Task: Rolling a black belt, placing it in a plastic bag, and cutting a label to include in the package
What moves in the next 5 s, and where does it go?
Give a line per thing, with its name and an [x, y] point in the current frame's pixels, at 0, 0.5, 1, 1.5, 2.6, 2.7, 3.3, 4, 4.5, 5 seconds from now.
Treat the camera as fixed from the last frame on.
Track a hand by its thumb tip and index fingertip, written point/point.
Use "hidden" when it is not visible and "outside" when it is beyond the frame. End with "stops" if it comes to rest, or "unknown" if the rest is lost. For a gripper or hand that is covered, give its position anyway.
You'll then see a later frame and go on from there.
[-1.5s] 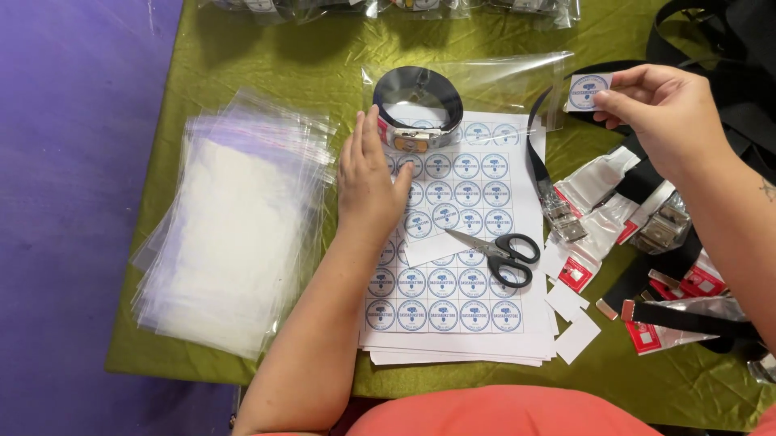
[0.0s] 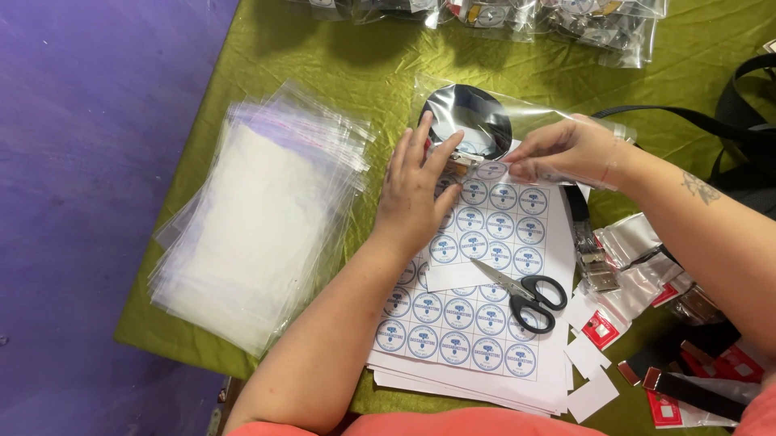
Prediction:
clear plastic bag with rolled black belt: [473, 127] [471, 127] [472, 128] [471, 128] [464, 133] [464, 139] [466, 145] [463, 142] [489, 150] [492, 166]
left hand: [455, 188]/[459, 134] [456, 188]/[460, 135] [456, 188]/[460, 134] [455, 188]/[460, 134] [473, 190]/[453, 144] [482, 183]/[456, 143] [466, 107]/[449, 74] [465, 89]/[459, 95] [448, 94]/[445, 86] [455, 92]/[454, 94]
right hand: [509, 177]/[501, 164] [502, 176]/[496, 164] [503, 167]/[502, 174] [501, 163]/[510, 177] [653, 120]/[653, 109] [637, 136]/[639, 127] [542, 193]/[548, 128] [521, 152]/[518, 157] [578, 133]/[575, 136] [578, 131]/[578, 128]

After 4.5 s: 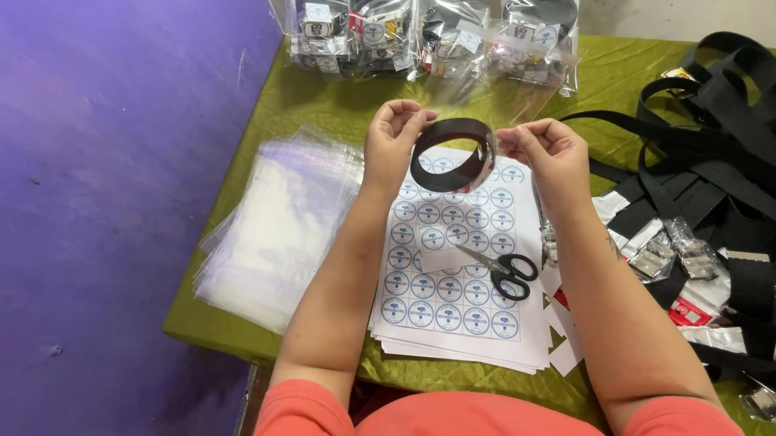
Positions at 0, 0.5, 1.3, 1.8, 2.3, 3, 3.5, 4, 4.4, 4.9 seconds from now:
clear plastic bag with rolled black belt: [456, 150] [459, 160] [457, 164] [460, 173] [472, 137] [467, 143] [467, 147] [476, 116] outside [452, 10]
left hand: [420, 112]/[418, 107] [423, 107]/[424, 110] [419, 114]/[421, 115] [438, 179]/[433, 143] [417, 107]/[433, 101] [443, 121]/[448, 136] [444, 125]/[448, 145] [411, 124]/[415, 139] [395, 151]/[386, 134] [410, 156]/[398, 139]
right hand: [514, 129]/[513, 132] [514, 128]/[515, 127] [524, 138]/[516, 128] [499, 158]/[510, 155] [505, 141]/[507, 135] [552, 118]/[480, 131] [513, 126]/[482, 143] [497, 129]/[498, 128] outside [470, 4]/[492, 4]

